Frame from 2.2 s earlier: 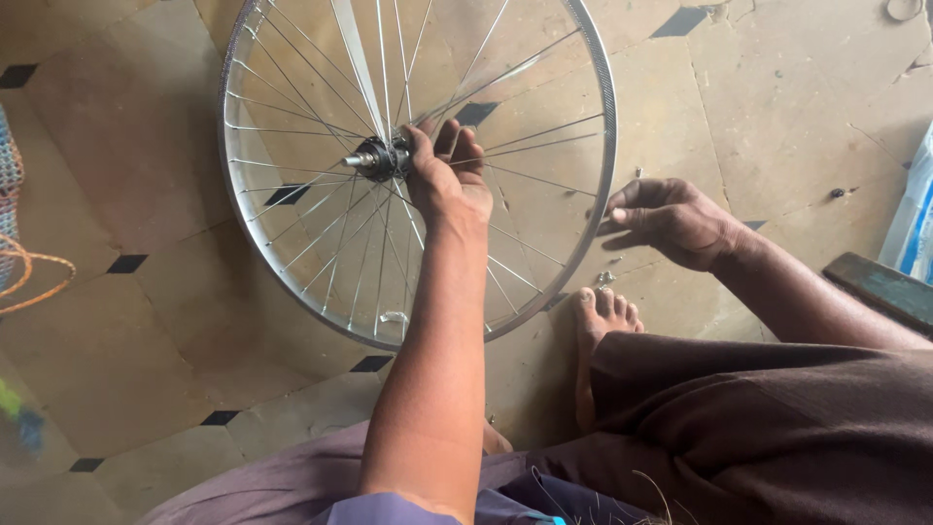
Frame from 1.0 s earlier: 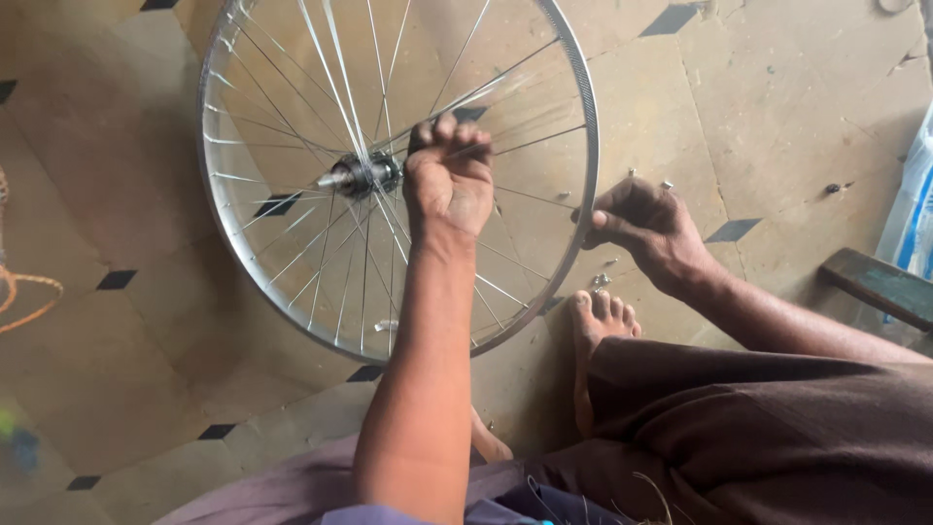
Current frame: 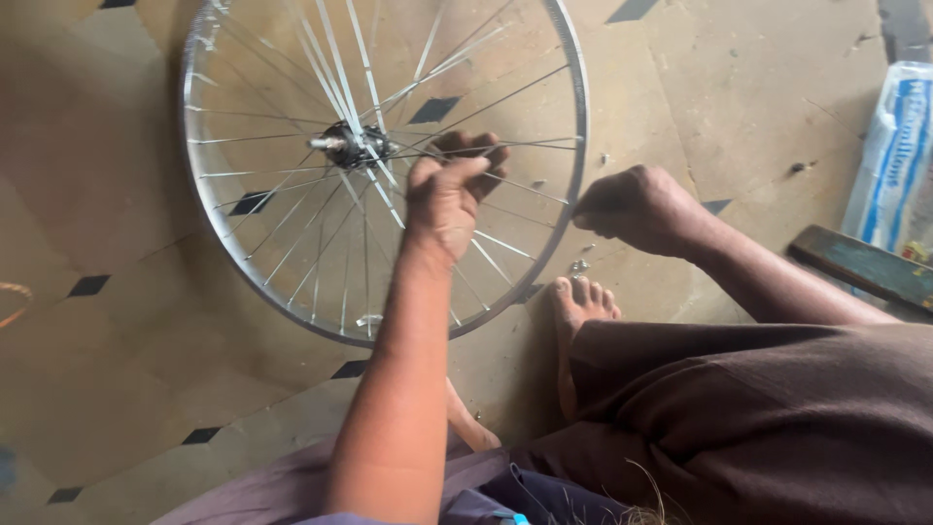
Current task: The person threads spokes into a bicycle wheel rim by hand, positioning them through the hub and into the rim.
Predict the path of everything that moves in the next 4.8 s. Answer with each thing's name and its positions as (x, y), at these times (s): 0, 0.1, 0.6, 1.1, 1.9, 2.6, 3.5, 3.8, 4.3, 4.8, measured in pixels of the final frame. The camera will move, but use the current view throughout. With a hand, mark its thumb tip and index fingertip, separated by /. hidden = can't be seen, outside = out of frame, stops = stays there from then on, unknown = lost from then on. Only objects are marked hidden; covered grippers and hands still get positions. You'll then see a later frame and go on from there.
silver spoked bicycle wheel: (382, 139) (379, 141) (368, 142) (363, 146) (360, 149) (359, 151) (356, 146) (361, 147) (359, 145) (350, 141)
left hand: (482, 155)/(462, 137) (488, 144)/(472, 144) (538, 182)/(534, 186) (550, 169)/(544, 177) (545, 169)/(543, 177) (553, 177)/(545, 177) (552, 176)/(548, 174) (559, 184)/(551, 181) (556, 195)/(548, 193) (485, 174)/(476, 184)
right hand: (584, 216)/(578, 213) (580, 217)/(578, 212) (575, 199)/(572, 196) (571, 193)/(570, 184) (568, 191)/(571, 186) (564, 196)/(573, 167) (581, 247)/(573, 236) (590, 241)/(581, 246) (591, 150)/(587, 143) (564, 180)/(564, 178)

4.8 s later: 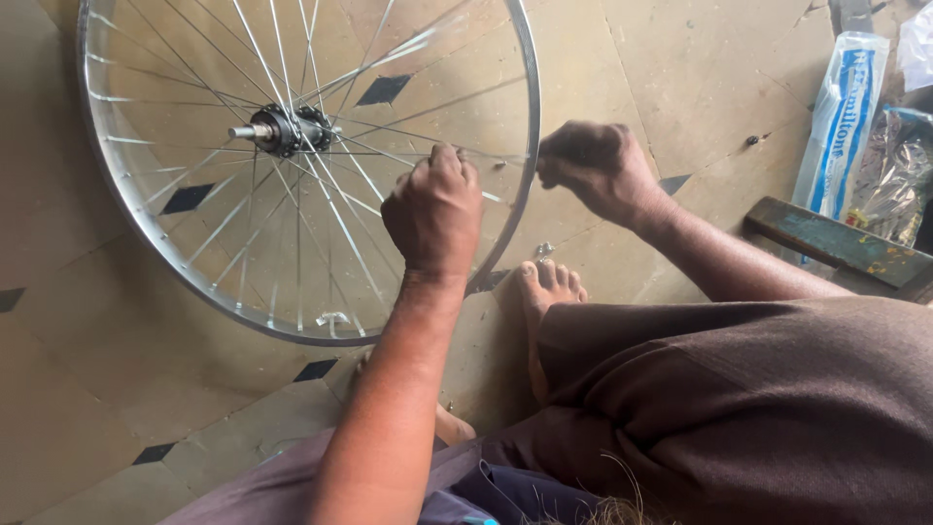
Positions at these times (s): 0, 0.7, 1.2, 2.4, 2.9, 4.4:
left hand: (458, 156)/(449, 166) (504, 143)/(499, 142) (509, 160)/(512, 163) (516, 161)/(513, 74) (517, 153)/(503, 51) (510, 177)/(510, 94)
right hand: (541, 162)/(540, 160) (537, 170)/(538, 164) (538, 173)/(539, 168) (528, 190)/(528, 174) (534, 189)/(539, 168) (600, 142)/(609, 142)

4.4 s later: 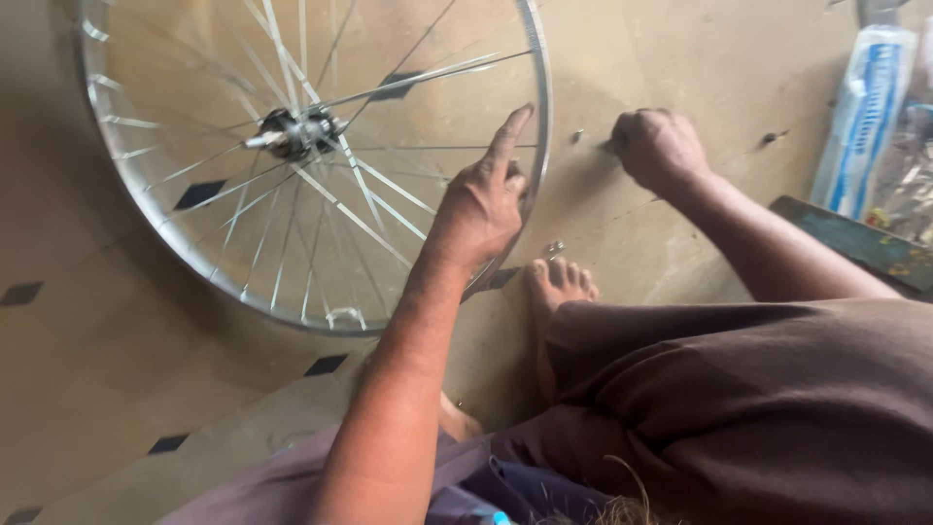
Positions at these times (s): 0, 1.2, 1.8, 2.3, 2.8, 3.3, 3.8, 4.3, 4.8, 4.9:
left hand: (518, 183)/(518, 100) (374, 105)/(393, 99) (363, 113)/(378, 135) (374, 116)/(378, 123) (346, 108)/(366, 96) (422, 133)/(415, 72) (444, 136)/(427, 71) (444, 126)/(404, 122) (521, 152)/(515, 163) (521, 152)/(515, 163)
right hand: (608, 144)/(617, 143) (551, 202)/(547, 196) (554, 205)/(551, 195) (553, 183)/(549, 176) (555, 175)/(551, 167) (555, 184)/(552, 181) (557, 190)/(554, 182) (553, 174)/(549, 166) (544, 185)/(544, 175) (545, 180)/(543, 173)

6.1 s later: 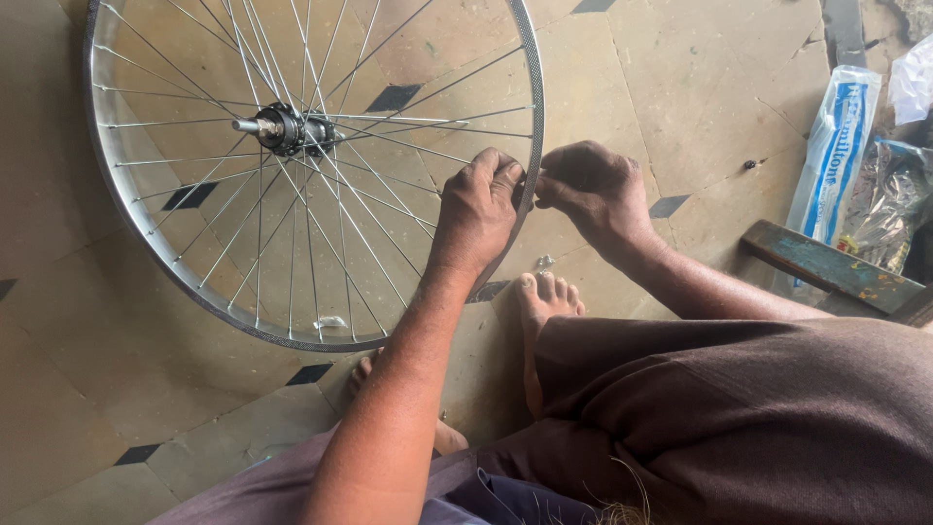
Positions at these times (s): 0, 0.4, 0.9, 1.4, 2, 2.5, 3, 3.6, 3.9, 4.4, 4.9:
left hand: (515, 163)/(511, 172) (515, 163)/(510, 173) (516, 163)/(510, 173) (517, 175)/(510, 163) (514, 179)/(507, 173) (513, 190)/(507, 180) (512, 193)/(504, 179) (508, 199)/(503, 175) (468, 141)/(462, 124) (510, 156)/(509, 155) (516, 170)/(511, 169)
right hand: (539, 185)/(547, 168) (542, 186)/(543, 172) (539, 187)/(544, 174) (542, 187)/(543, 173) (551, 209)/(539, 197) (555, 248)/(553, 249) (560, 243)/(547, 250) (569, 163)/(562, 155) (557, 154)/(553, 148) (553, 169)/(550, 161) (551, 177)/(554, 170)

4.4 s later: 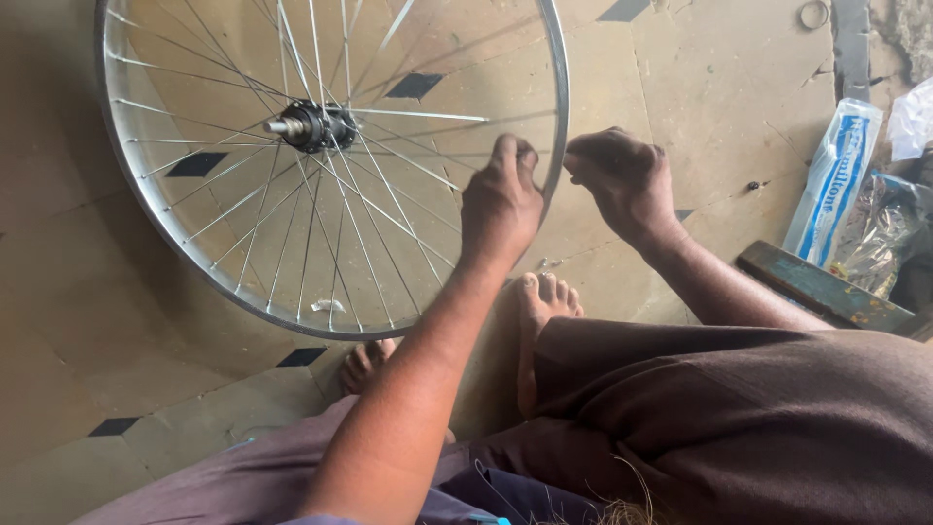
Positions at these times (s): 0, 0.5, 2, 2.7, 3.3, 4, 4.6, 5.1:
left hand: (530, 154)/(528, 153) (535, 168)/(529, 167) (530, 162)/(526, 165) (534, 156)/(539, 103) (541, 172)/(530, 84) (540, 168)/(534, 88) (547, 179)/(544, 95) (540, 187)/(538, 109)
right hand: (570, 170)/(568, 162) (567, 178)/(571, 172) (564, 181)/(575, 147) (558, 185)/(563, 169) (560, 192)/(564, 171) (612, 128)/(613, 113) (596, 177)/(584, 172) (587, 188)/(592, 174)

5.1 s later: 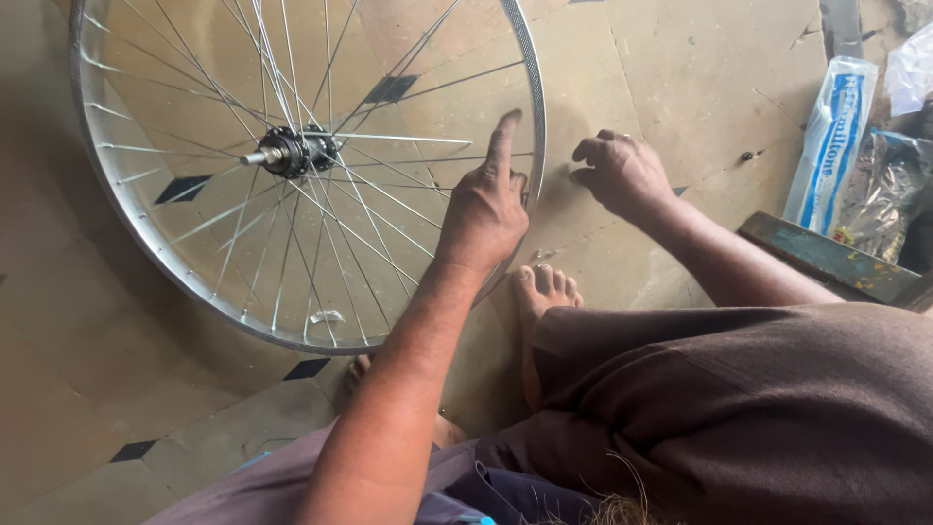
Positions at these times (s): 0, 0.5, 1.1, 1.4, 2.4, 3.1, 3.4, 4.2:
silver spoked bicycle wheel: (308, 134) (308, 134) (315, 136) (325, 137) (332, 140) (333, 130) stops
left hand: (521, 185)/(510, 106) (522, 190)/(518, 100) (523, 194)/(516, 112) (528, 175)/(513, 92) (350, 123)/(376, 134) (341, 91)/(300, 67) (359, 93)/(328, 62) (307, 75)/(335, 60)
right hand: (575, 177)/(580, 162) (582, 172)/(585, 176) (573, 136)/(567, 131) (578, 132)/(570, 128) (554, 253)/(536, 245) (547, 229)/(544, 221) stops

